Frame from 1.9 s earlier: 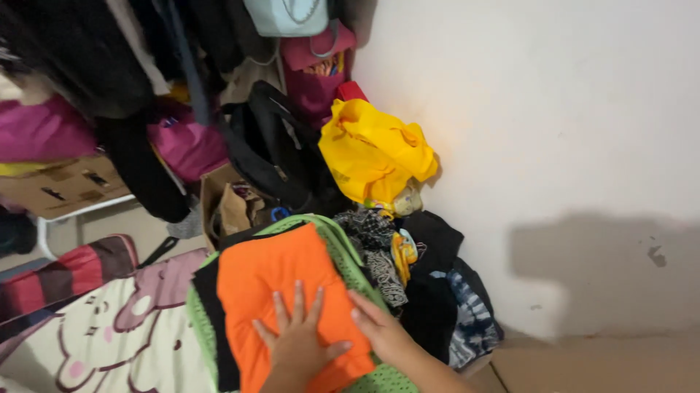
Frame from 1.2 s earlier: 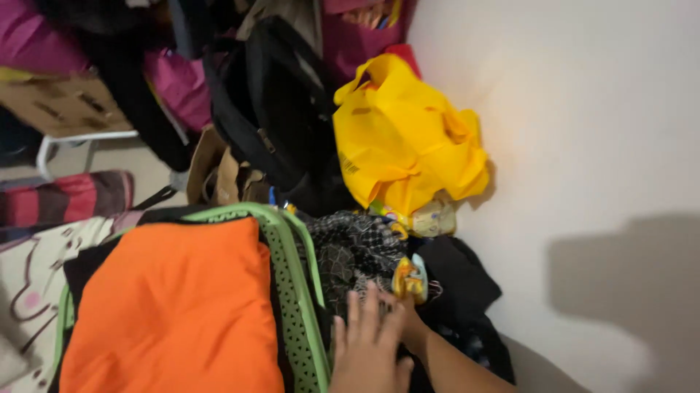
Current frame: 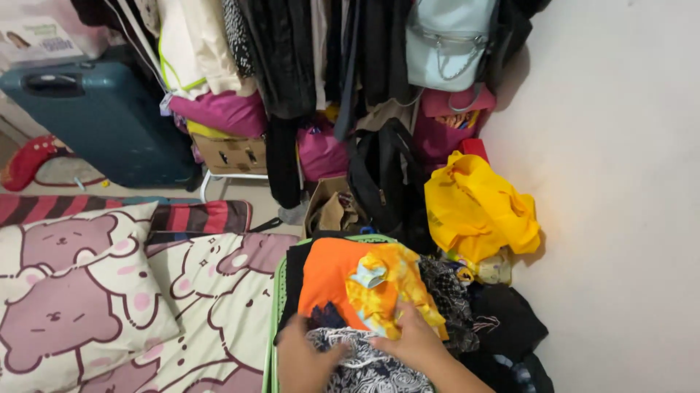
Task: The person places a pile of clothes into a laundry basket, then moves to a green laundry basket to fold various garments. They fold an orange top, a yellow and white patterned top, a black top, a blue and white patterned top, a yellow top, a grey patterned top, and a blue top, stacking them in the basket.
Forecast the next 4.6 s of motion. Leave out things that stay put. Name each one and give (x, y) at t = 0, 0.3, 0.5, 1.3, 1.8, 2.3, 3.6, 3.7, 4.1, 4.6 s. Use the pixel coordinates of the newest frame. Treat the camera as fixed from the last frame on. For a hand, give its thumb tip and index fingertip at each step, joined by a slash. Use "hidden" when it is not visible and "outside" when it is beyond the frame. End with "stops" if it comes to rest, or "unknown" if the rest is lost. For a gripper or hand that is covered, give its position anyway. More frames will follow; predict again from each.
black-and-white patterned and navy clothes bundle: (361, 360) (369, 384) (378, 373) (316, 321) (294, 387) (294, 387) (294, 387) (294, 387) (294, 387) hidden
yellow and white tie-dye garment: (392, 289) (427, 278) (469, 258) (436, 206) (353, 344) (311, 348) (325, 300) (354, 328) (393, 295) (338, 291)
left hand: (346, 347)/(304, 313) (341, 378)/(359, 341) (348, 358)/(364, 321) (392, 346)/(358, 247) (374, 320)/(399, 282) (338, 309)/(371, 266) (281, 250)/(305, 234) (367, 285)/(372, 223) (336, 285)/(341, 233) (292, 370)/(317, 338)
right hand: (379, 340)/(396, 309) (456, 250)/(447, 251) (514, 182)/(498, 177) (502, 117)/(465, 101) (423, 277)/(396, 227) (377, 324)/(346, 280) (426, 202)/(414, 201) (375, 250)/(364, 224) (433, 202)/(408, 187) (402, 353)/(387, 326)

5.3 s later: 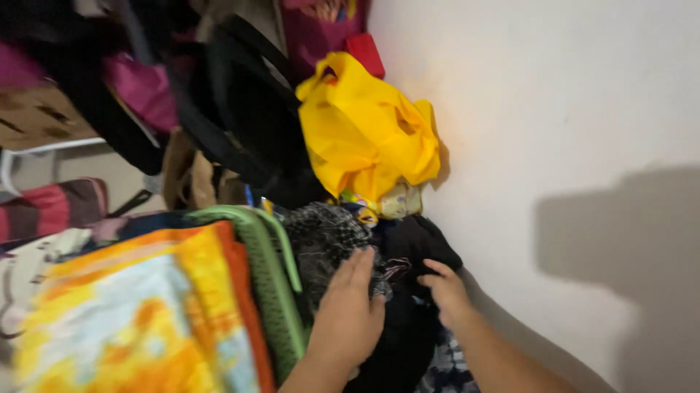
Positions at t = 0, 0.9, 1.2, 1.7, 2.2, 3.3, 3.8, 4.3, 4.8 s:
black shorts with side stripe: (416, 251) (299, 277) (4, 283) outside (133, 320) (145, 302) stops
plain black folded garment: (402, 338) (402, 338) (402, 338) (402, 338) (402, 338) (400, 306) (364, 256) (203, 304) (200, 295)
left hand: (379, 298)/(367, 249) (257, 287)/(267, 243) outside outside outside/(126, 317) (414, 358)/(402, 304) (247, 192)/(294, 182) outside outside
right hand: (423, 279)/(426, 262) (381, 241)/(434, 148) (150, 192)/(69, 128) outside outside/(124, 349) (442, 301)/(418, 310) (389, 326)/(424, 197) (263, 342)/(208, 207) (280, 337)/(266, 260)

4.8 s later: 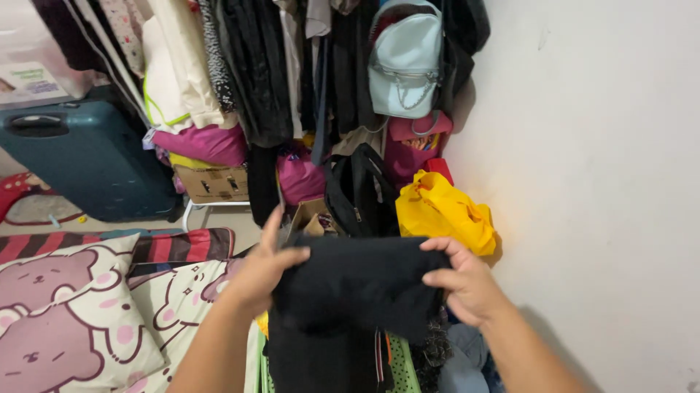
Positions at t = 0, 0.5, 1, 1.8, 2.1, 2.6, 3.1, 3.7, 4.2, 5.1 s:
plain black folded garment: (359, 284) (338, 222) (326, 303) (369, 278) stops
light blue denim garment: (465, 360) (465, 360) (465, 360) (458, 377) (470, 335) (426, 255) (335, 307) (310, 308) (283, 308) (283, 308)
navy and white tie-dye shorts: (498, 383) (498, 383) (498, 383) (498, 383) (498, 383) (498, 383) (498, 383) (498, 383) (498, 383) outside
charcoal gray garment: (513, 375) (513, 375) (513, 375) (513, 375) (513, 375) (513, 375) (513, 375) (513, 375) (513, 375) (448, 371)
left hand: (301, 250)/(295, 224) (272, 211)/(274, 173) (329, 310)/(303, 277) (446, 344)/(427, 314) (481, 368)/(457, 320) (396, 207)/(416, 210) (304, 342)/(293, 326) (309, 341)/(284, 312) (397, 340)/(380, 299) outside
right hand: (428, 280)/(425, 249) (415, 226)/(405, 181) (372, 344)/(371, 302) outside (465, 337)/(464, 342) (497, 243)/(464, 241) (362, 289)/(358, 261) (336, 324)/(342, 289) (445, 347)/(458, 327) outside/(506, 385)

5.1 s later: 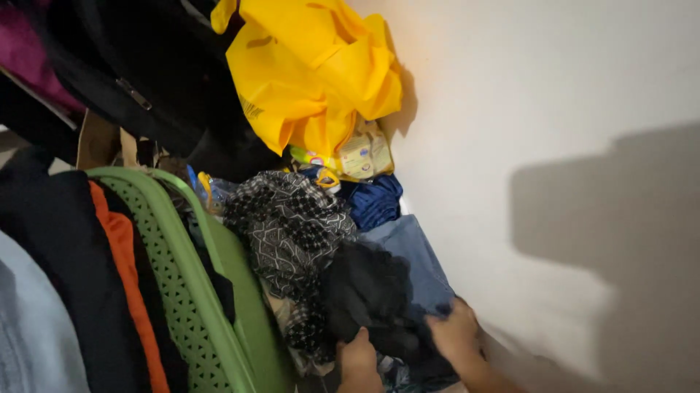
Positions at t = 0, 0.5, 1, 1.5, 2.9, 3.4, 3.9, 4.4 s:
navy and white tie-dye shorts: (394, 366) (390, 345) (386, 322) (381, 293) hidden hidden hidden hidden
charcoal gray garment: (370, 295) (373, 307) (364, 319) (422, 314) (106, 310) outside outside outside
folded slate blue and maroon clothes: (416, 267) (407, 267) (414, 289) (425, 267) (54, 368) outside stops
left hand: (360, 327)/(351, 337) (358, 345)/(329, 327) (361, 358)/(334, 334) (397, 383)/(388, 316) unknown
right hand: (420, 317)/(443, 293) (424, 323)/(436, 304) (431, 332)/(428, 323) (432, 326)/(422, 302) (70, 376)/(123, 274) outside unknown

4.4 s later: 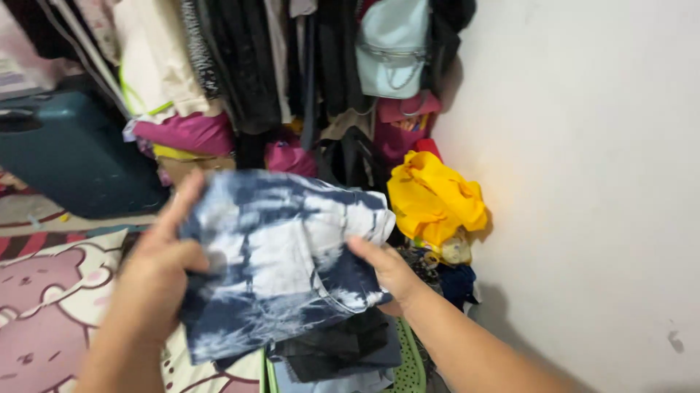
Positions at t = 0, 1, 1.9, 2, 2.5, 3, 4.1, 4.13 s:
navy and white tie-dye shorts: (284, 262) (314, 274) (272, 285) stops
yellow tote bag: (435, 199) (435, 199) (420, 192) (426, 221) (370, 283) (414, 269) (440, 288) (442, 288)
yellow printed plastic packet: (452, 249) (452, 249) (452, 249) (452, 249) (452, 249) hidden (438, 222) (443, 219)
left hand: (197, 263)/(199, 189) (321, 290)/(317, 272) (447, 172)/(410, 135) (419, 159)/(406, 144) (327, 271)/(330, 231) (390, 253)/(390, 244) (411, 269)/(393, 273) (411, 268)/(394, 274)
right hand: (356, 245)/(335, 239) (334, 284)/(335, 266) (450, 162)/(432, 141) (467, 168)/(467, 134) (446, 271)/(441, 259) (479, 203)/(473, 202) (454, 227)/(459, 220) (459, 220)/(462, 213)

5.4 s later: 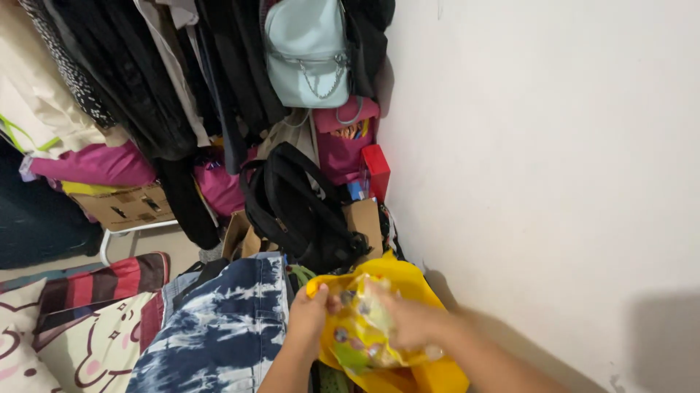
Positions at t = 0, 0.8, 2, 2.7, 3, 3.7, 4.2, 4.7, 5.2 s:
yellow tote bag: (388, 327) (381, 324) (431, 337) outside outside (443, 284) (403, 168) (387, 224) (366, 175)
yellow printed plastic packet: (363, 325) (373, 329) (406, 327) hidden hidden hidden hidden hidden hidden
left hand: (326, 283)/(331, 282) (292, 254)/(293, 247) (349, 224)/(358, 208) (451, 340)/(471, 286) outside/(454, 306) (465, 210)/(404, 148) (287, 234)/(264, 202) (285, 248)/(271, 225) (317, 220)/(298, 197)
right hand: (388, 348)/(367, 281) (484, 347)/(475, 334) (479, 387)/(462, 368) (502, 354)/(494, 297) (524, 312)/(505, 311) (461, 186)/(457, 170) (421, 108)/(420, 96) (417, 128)/(403, 122) (403, 102)/(387, 100)

